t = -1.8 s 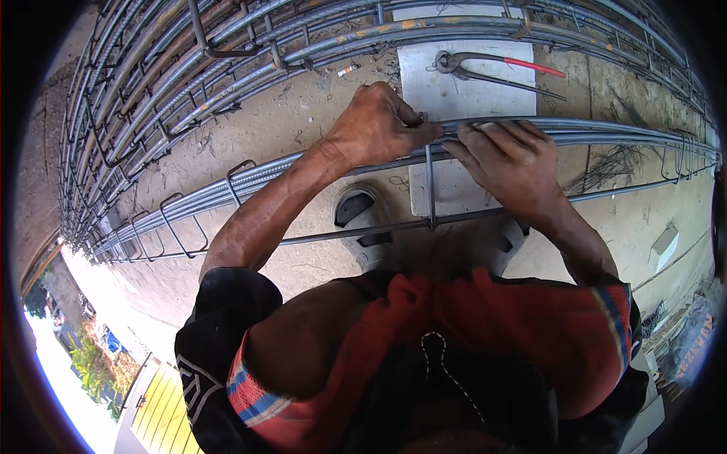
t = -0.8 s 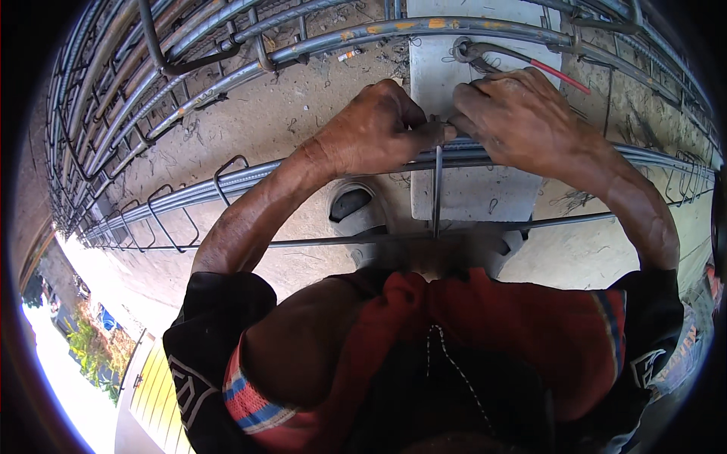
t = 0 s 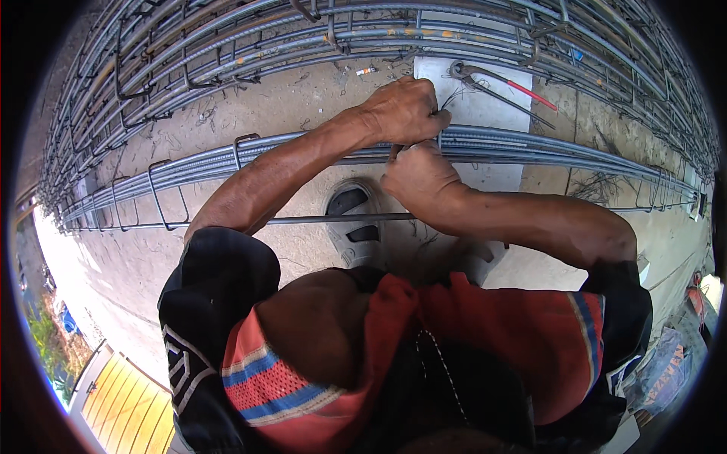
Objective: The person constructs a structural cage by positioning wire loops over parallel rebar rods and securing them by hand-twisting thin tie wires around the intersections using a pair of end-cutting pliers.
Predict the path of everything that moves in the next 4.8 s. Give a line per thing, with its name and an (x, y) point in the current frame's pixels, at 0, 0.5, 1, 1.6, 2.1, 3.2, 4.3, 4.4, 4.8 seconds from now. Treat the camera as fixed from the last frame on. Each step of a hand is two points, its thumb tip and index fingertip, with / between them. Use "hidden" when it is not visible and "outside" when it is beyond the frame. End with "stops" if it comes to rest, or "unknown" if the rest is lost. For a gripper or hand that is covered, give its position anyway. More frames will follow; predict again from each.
red-handled end-cutting pliers: (498, 86) (498, 86) (498, 86) (498, 86) (498, 86) (498, 86) (516, 92) (538, 100) (585, 157)
thin tie wire: (443, 108) (443, 101) (438, 122) (434, 118) (435, 125) (432, 120) (443, 122) stops
left hand: (444, 121)/(413, 122) (442, 114)/(426, 118) (410, 151)/(429, 136) (414, 140)/(417, 107) (419, 139)/(435, 118) (427, 129)/(440, 103) (435, 135)/(448, 112) stops
right hand: (420, 186)/(420, 177) (445, 160)/(443, 150) (448, 116)/(447, 110) (453, 149)/(454, 111) (458, 145)/(444, 124) (443, 148)/(445, 121) (535, 107)/(537, 97) (547, 116)/(547, 107) (591, 150)/(569, 119)

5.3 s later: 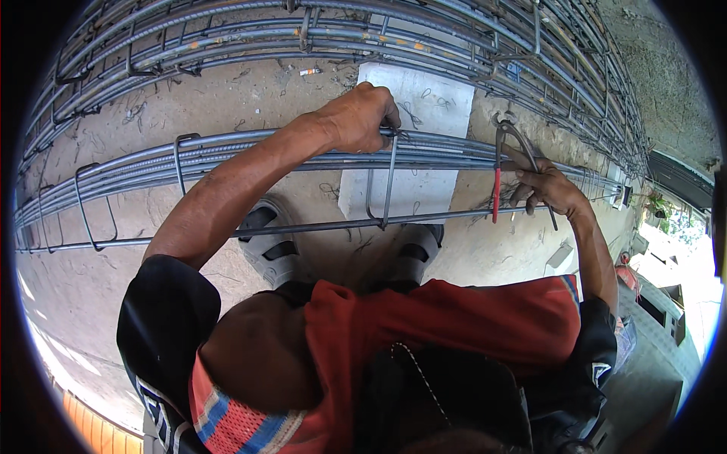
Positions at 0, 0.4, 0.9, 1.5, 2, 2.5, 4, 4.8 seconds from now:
red-handled end-cutting pliers: (515, 165) (506, 148) (477, 130) (469, 147) (513, 140) (485, 162) (491, 162) (485, 164)
thin tie wire: (392, 132) (388, 131) (414, 129) (416, 133) (401, 130) (384, 127) (395, 127) (405, 133)
left hand: (380, 141)/(391, 123) (373, 144)/(387, 123) (382, 144)/(394, 122) (389, 145)/(387, 130) (433, 171)/(446, 135) (445, 172)/(459, 154) (489, 154)/(470, 128) (490, 201)/(493, 169)
right hand: (518, 174)/(504, 151) (521, 165)/(492, 121) (500, 162)/(458, 104) (484, 146)/(486, 131) (478, 132)/(478, 117) (488, 148)/(482, 209) (505, 195)/(524, 156) (496, 191)/(506, 209)

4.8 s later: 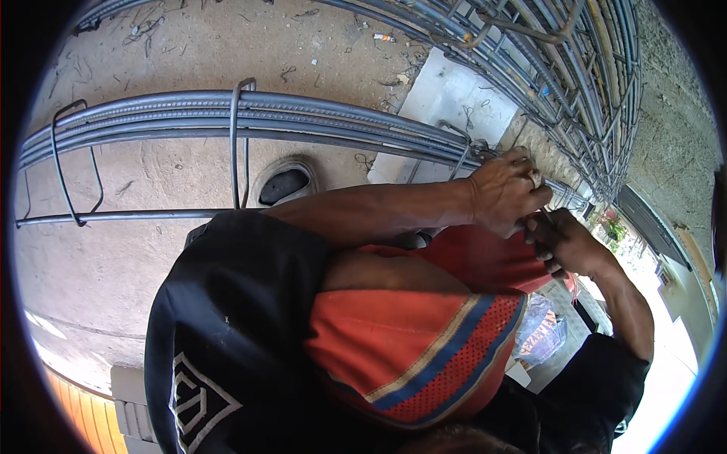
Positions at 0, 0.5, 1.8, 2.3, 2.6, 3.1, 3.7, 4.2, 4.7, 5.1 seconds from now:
red-handled end-cutting pliers: (523, 191) (535, 193) (540, 166) (540, 171) (533, 186) (537, 206) (528, 206) (523, 210) (524, 200) (517, 195)
left hand: (519, 224)/(532, 202) (532, 208)/(541, 186) (535, 178)/(535, 156) (537, 180)/(546, 155) (531, 187)/(539, 171) (550, 218)/(582, 187) (530, 231)/(577, 221) (512, 225)/(567, 203) (513, 223)/(569, 191) (512, 215)/(561, 182)
right hand: (530, 222)/(530, 234) (556, 252)/(552, 239) (574, 171)/(582, 166) (572, 185)/(576, 178) (559, 228)/(560, 211) (568, 230)/(553, 214) (577, 228)/(555, 205) (579, 204)/(556, 193) (582, 203)/(559, 180) (570, 204)/(550, 195)

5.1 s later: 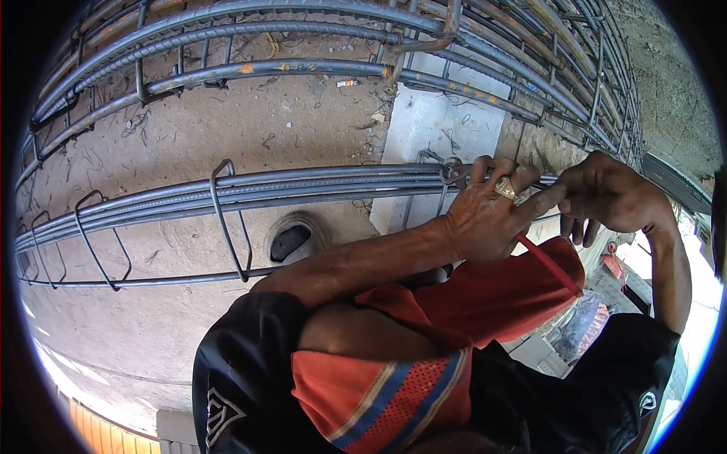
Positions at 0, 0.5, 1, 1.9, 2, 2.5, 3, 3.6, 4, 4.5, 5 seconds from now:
red-handled end-cutting pliers: (513, 211) (516, 217) (518, 220) (518, 225) (519, 224) (516, 230) (519, 223) (539, 215) (527, 216) (525, 215) (544, 179)
left hand: (517, 232)/(558, 186) (532, 237)/(568, 186) (533, 240)/(571, 196) (529, 242)/(568, 202) (526, 239)/(566, 199) (527, 249)/(569, 202) (528, 242)/(568, 199) (536, 223)/(536, 205) (523, 232)/(533, 217) (526, 229)/(536, 198) (543, 198)/(538, 175)
right hand: (568, 209)/(548, 203) (562, 221)/(554, 232) (564, 228)/(552, 238) (560, 224)/(568, 247) (558, 222)/(561, 241) (536, 269)/(522, 258) (531, 244)/(535, 269) (565, 271)/(570, 261) (535, 250)/(544, 250) (553, 261)/(555, 253) (582, 186)/(586, 179)

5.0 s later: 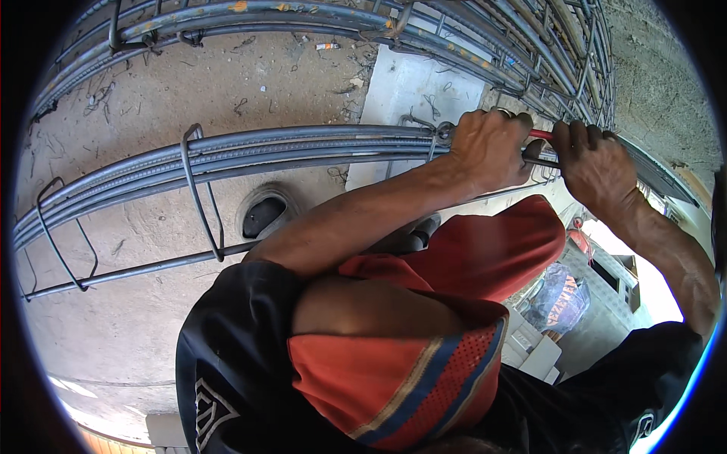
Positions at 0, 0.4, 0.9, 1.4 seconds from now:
red-handled end-cutting pliers: (525, 145) (514, 189) (517, 173) (530, 176)
left hand: (523, 165)/(518, 142) (506, 190)/(512, 170) (502, 172)/(511, 148) (516, 177)/(525, 153)
right hand: (563, 153)/(567, 147) (530, 213)/(520, 224) (547, 208)/(539, 197) (550, 216)/(540, 171)

